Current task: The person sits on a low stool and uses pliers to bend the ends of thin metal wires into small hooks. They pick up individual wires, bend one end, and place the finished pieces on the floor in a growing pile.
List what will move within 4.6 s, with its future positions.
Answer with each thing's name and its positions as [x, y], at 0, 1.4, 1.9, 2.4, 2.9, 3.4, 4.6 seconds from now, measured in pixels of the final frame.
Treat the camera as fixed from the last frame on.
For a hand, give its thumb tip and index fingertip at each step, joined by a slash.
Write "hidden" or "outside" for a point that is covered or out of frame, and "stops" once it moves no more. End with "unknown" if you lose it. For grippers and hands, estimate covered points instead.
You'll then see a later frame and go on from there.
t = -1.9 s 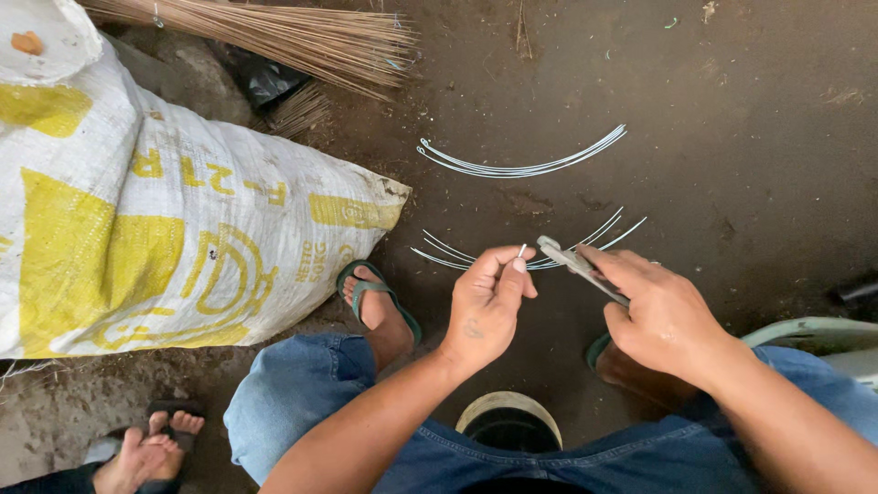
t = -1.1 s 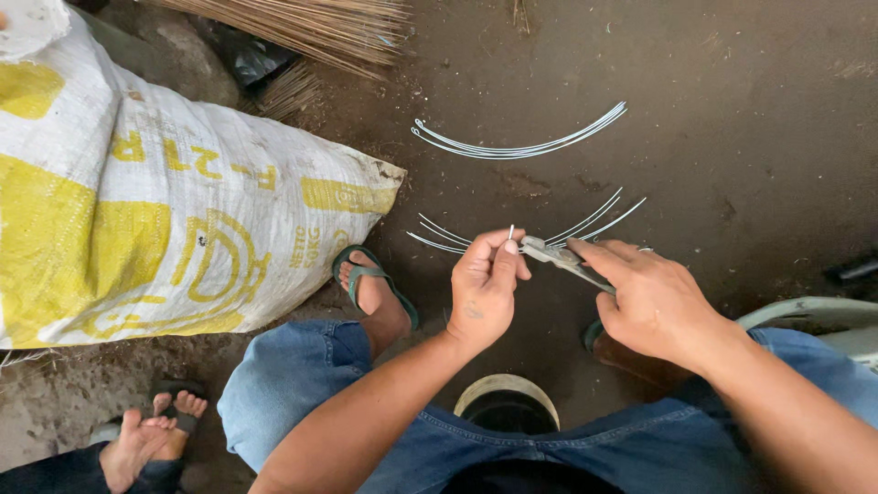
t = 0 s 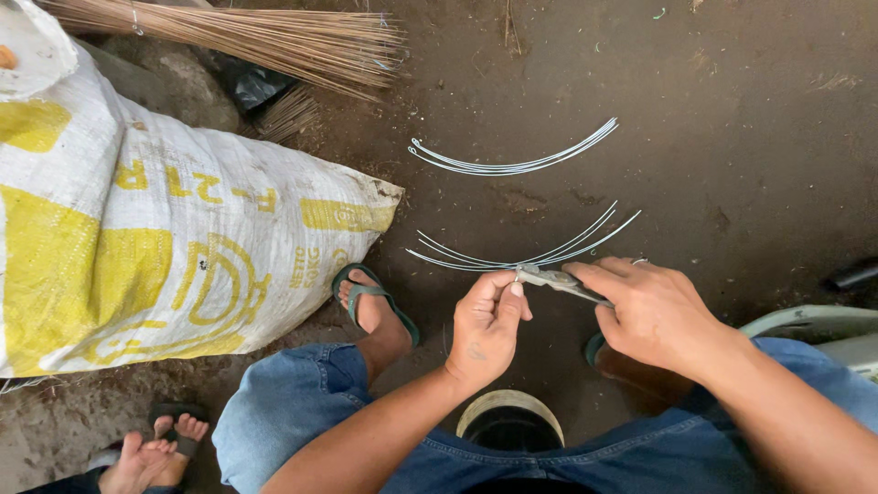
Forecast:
metal pliers: [562, 283] [562, 281] [562, 282] [563, 283] [563, 283] [561, 282] [589, 269]
thin curved metal wire: [516, 277] [445, 333] [446, 333] [444, 338] [444, 337] [444, 337] [445, 326]
left hand: [519, 288]/[527, 282] [519, 290]/[526, 285] [519, 289]/[524, 283] [521, 291]/[526, 285] [520, 289]/[525, 285] [518, 288]/[524, 282] [545, 274]/[551, 245]
right hand: [606, 307]/[569, 266] [604, 292]/[577, 267] [604, 296]/[572, 265] [605, 292]/[575, 270] [603, 294]/[582, 277] [602, 297]/[570, 266] [618, 285]/[599, 262]

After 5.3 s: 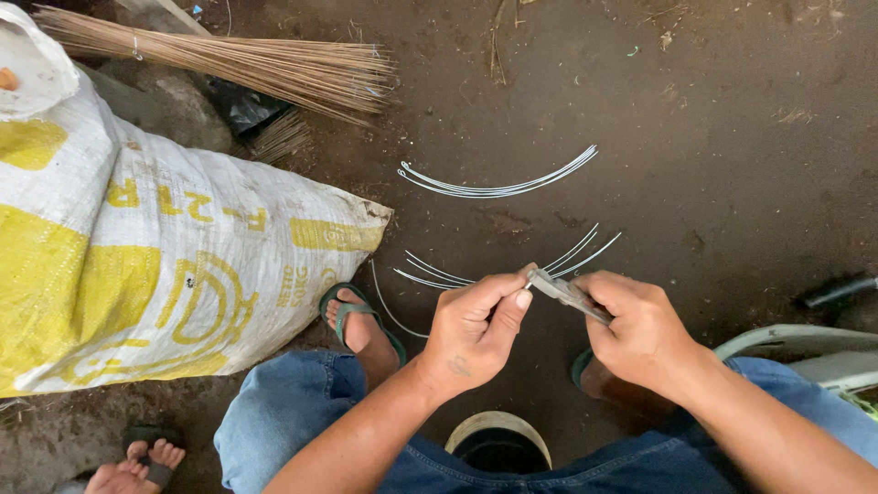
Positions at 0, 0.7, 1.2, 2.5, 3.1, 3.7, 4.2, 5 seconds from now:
metal pliers: [571, 296] [568, 313] [560, 344] [569, 278] [574, 286] [586, 283] [584, 285] [580, 290]
thin curved metal wire: [420, 335] [426, 320] [432, 301] [486, 348] [533, 281] [550, 285] [470, 346] [469, 352]
left hand: [528, 295]/[534, 275] [525, 311]/[529, 289] [522, 336]/[527, 297] [484, 270]/[495, 240] [531, 299]/[530, 261] [551, 303]/[541, 261] [547, 305]/[533, 263] [546, 309]/[538, 269]
right hand: [595, 308]/[575, 288] [580, 331]/[566, 325] [576, 381]/[557, 385] [580, 326]/[542, 284] [612, 316]/[580, 244] [627, 302]/[585, 244] [626, 303]/[578, 244] [617, 309]/[572, 259]

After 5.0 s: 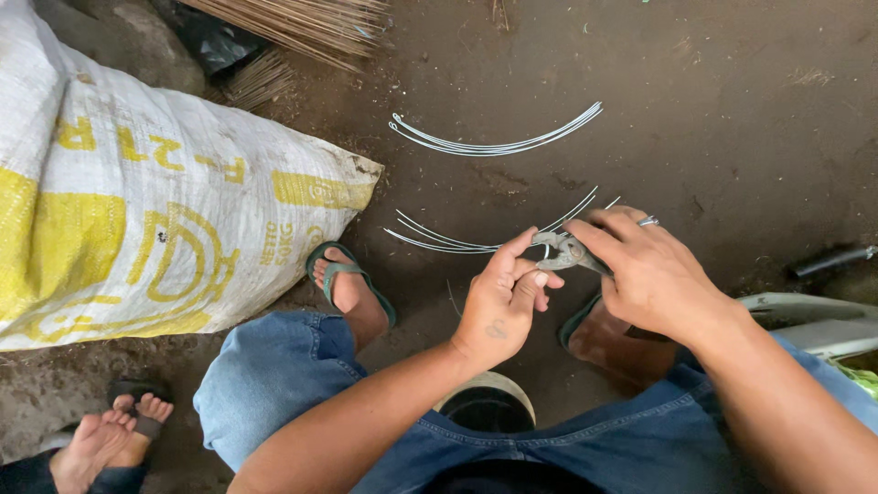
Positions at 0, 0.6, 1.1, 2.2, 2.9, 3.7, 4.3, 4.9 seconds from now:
metal pliers: [578, 254] [573, 257] [574, 260] [598, 286] [603, 306] [590, 268] [596, 231] [670, 200]
thin curved metal wire: [460, 316] [460, 314] [452, 321] [439, 301] [435, 289] [445, 289] [474, 330] [440, 252]
left hand: [541, 273]/[535, 232] [541, 277]/[533, 242] [542, 281]/[534, 247] [560, 306]/[558, 276] [554, 320]/[560, 303] [549, 274]/[562, 241] [498, 207]/[505, 195] [343, 147]/[340, 142]
right hand: [615, 275]/[571, 222] [612, 271]/[570, 229] [603, 273]/[570, 235] [601, 277]/[586, 252] [586, 293]/[590, 277] [605, 274]/[573, 235] [602, 277]/[568, 238] [657, 201]/[638, 194]

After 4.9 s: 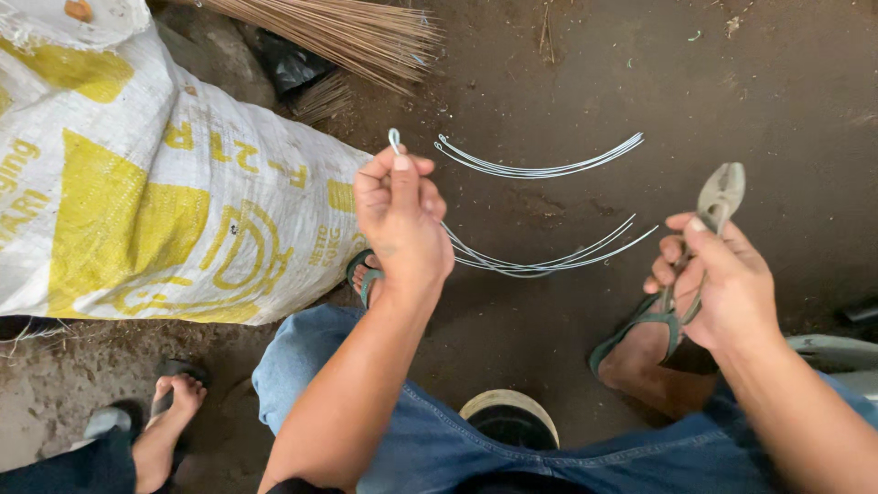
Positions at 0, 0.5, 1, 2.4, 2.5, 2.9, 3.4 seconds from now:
metal pliers: [705, 231] [694, 240] [677, 253] [613, 327] stops
thin curved metal wire: [476, 261] [463, 253] [453, 359] [315, 475] [316, 479] [321, 470] [327, 472]
left hand: [399, 158]/[396, 153] [294, 158]/[294, 152] [220, 339]/[192, 313] [556, 346]/[578, 307] stops
right hand: [692, 230]/[673, 222] [674, 226]/[678, 226] [641, 257]/[652, 248] [633, 370]/[608, 306] [637, 370]/[611, 303] [638, 355]/[610, 303] [637, 351]/[611, 305]

